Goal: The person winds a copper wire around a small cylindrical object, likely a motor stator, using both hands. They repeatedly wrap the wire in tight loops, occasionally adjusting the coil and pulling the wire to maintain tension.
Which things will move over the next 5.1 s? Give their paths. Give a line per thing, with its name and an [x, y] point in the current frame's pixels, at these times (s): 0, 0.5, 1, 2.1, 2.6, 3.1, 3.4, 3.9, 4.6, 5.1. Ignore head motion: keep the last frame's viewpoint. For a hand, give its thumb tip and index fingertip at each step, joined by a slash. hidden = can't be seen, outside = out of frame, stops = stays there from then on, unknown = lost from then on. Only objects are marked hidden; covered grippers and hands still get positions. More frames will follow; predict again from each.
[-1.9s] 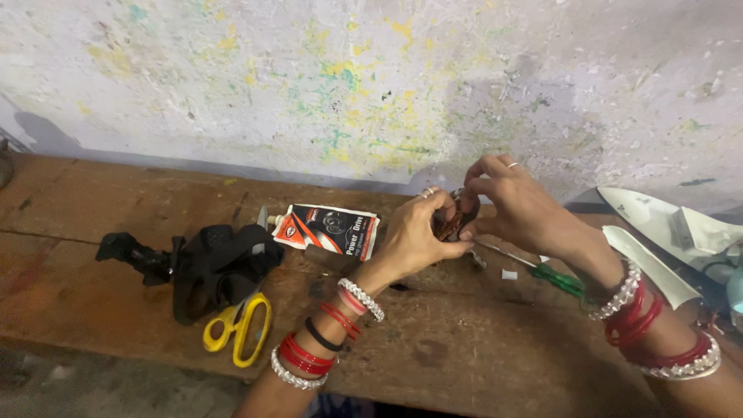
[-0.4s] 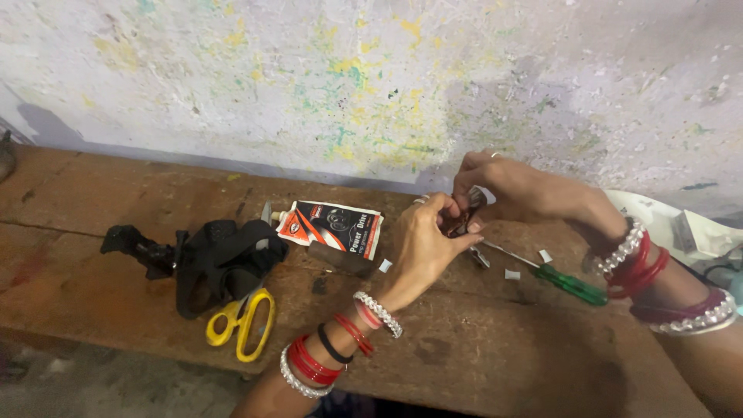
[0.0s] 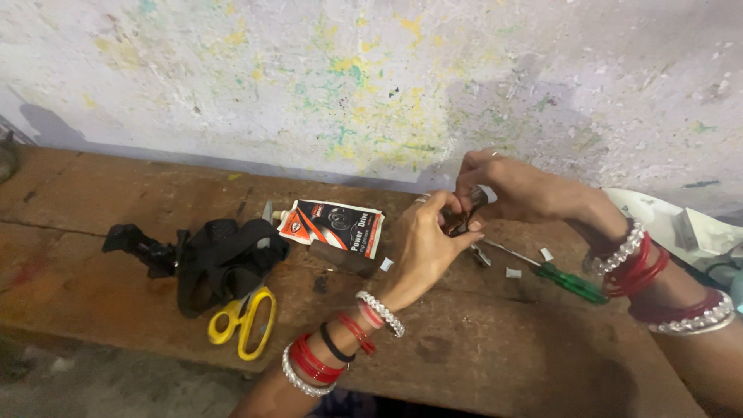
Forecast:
left hand: [481, 234]/[456, 215] [478, 233]/[453, 218] [482, 233]/[456, 218] [484, 231]/[450, 194] [484, 240]/[451, 196] [467, 227]/[464, 204] [464, 231]/[466, 203] [471, 232]/[468, 207] stops
right hand: [474, 226]/[459, 205] [477, 221]/[475, 202] [483, 221]/[476, 204] [481, 224]/[457, 210] [482, 223]/[464, 215] [478, 210]/[468, 203] [486, 209]/[476, 202] [490, 220]/[490, 216] [495, 205]/[480, 200] [488, 216]/[486, 208]

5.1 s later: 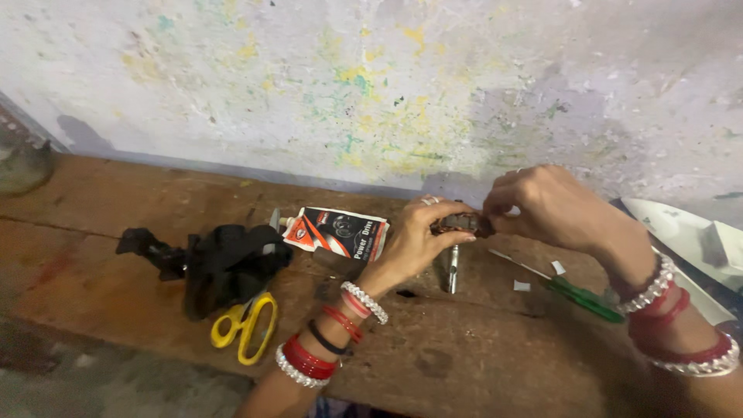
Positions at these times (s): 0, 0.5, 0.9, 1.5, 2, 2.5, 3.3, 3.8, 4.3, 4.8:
copper-wound motor stator with metal shaft: [462, 224] [455, 224] [465, 228] [477, 239] stops
left hand: [470, 237]/[467, 211] [463, 241]/[453, 212] [466, 251]/[464, 219] [483, 261]/[478, 227] [481, 261]/[478, 227] [481, 261]/[476, 226] [475, 256]/[473, 224] [480, 262]/[478, 228] [478, 258]/[475, 225] [476, 255]/[472, 222]
right hand: [487, 222]/[486, 214] [484, 238]/[465, 218] [492, 250]/[491, 232] [503, 265]/[506, 249] [500, 265]/[507, 250] [500, 262]/[507, 248] [505, 251]/[497, 240] [502, 243]/[500, 249] [504, 240]/[499, 244] [503, 251]/[501, 238]

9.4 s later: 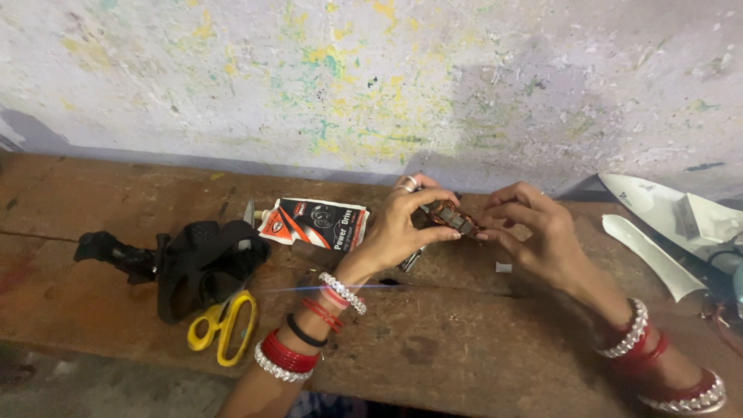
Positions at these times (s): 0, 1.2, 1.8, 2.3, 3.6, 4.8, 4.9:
left hand: [456, 237]/[453, 204] [461, 241]/[457, 208] [460, 228]/[438, 202] [463, 233]/[442, 211] stops
right hand: [484, 234]/[480, 214] [500, 235]/[490, 227] [484, 227]/[490, 209] [482, 222]/[486, 203] [479, 219]/[484, 207] [481, 213]/[484, 199] [484, 210]/[487, 201]

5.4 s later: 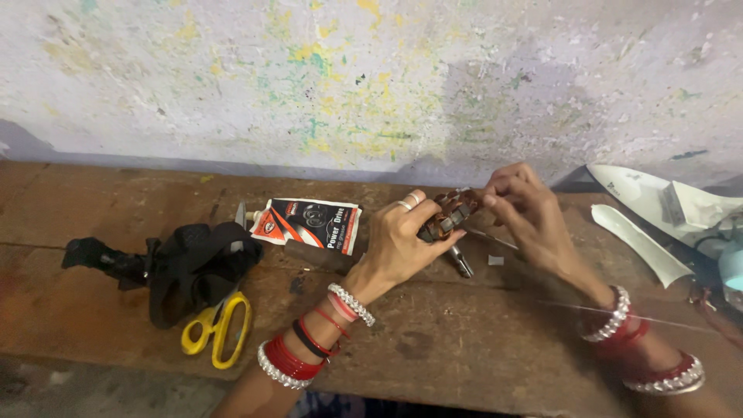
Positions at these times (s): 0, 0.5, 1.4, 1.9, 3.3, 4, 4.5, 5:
left hand: [460, 233]/[436, 215] [459, 235]/[434, 217] [461, 234]/[436, 216] [460, 234]/[435, 216] [459, 233]/[435, 216] [459, 232]/[440, 212] [458, 235]/[445, 204] [426, 228]/[433, 196]
right hand: [487, 200]/[485, 198] [477, 217]/[482, 198] [478, 218]/[481, 205] [475, 216]/[478, 210] [493, 208]/[487, 196] [487, 193]/[485, 195] [484, 209]/[473, 180] [481, 251]/[471, 223]

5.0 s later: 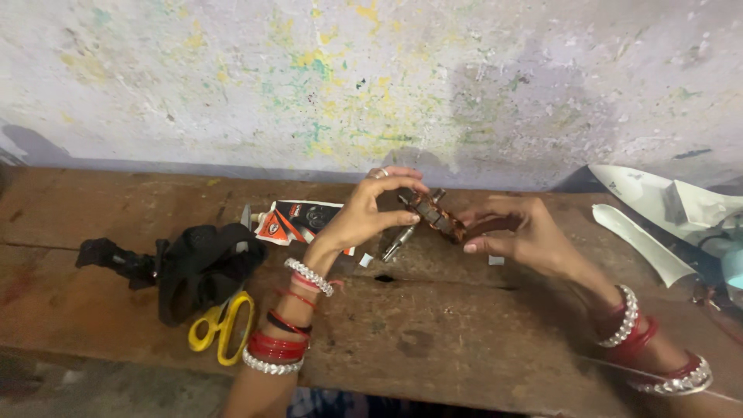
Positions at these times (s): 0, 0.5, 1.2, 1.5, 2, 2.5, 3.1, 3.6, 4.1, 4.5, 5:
left hand: [418, 224]/[425, 193] [437, 241]/[433, 204] [435, 238]/[431, 201] [434, 233]/[427, 198] [437, 235]/[430, 201] [437, 233]/[428, 200] [433, 230]/[428, 198] [437, 235]/[428, 200] stops
right hand: [471, 246]/[462, 219] [459, 250]/[463, 232] [456, 262]/[454, 226] [465, 249]/[456, 228] [467, 241]/[465, 224] [457, 260]/[454, 225] [466, 251]/[465, 206] [469, 246]/[467, 231] [462, 247]/[462, 213] stops

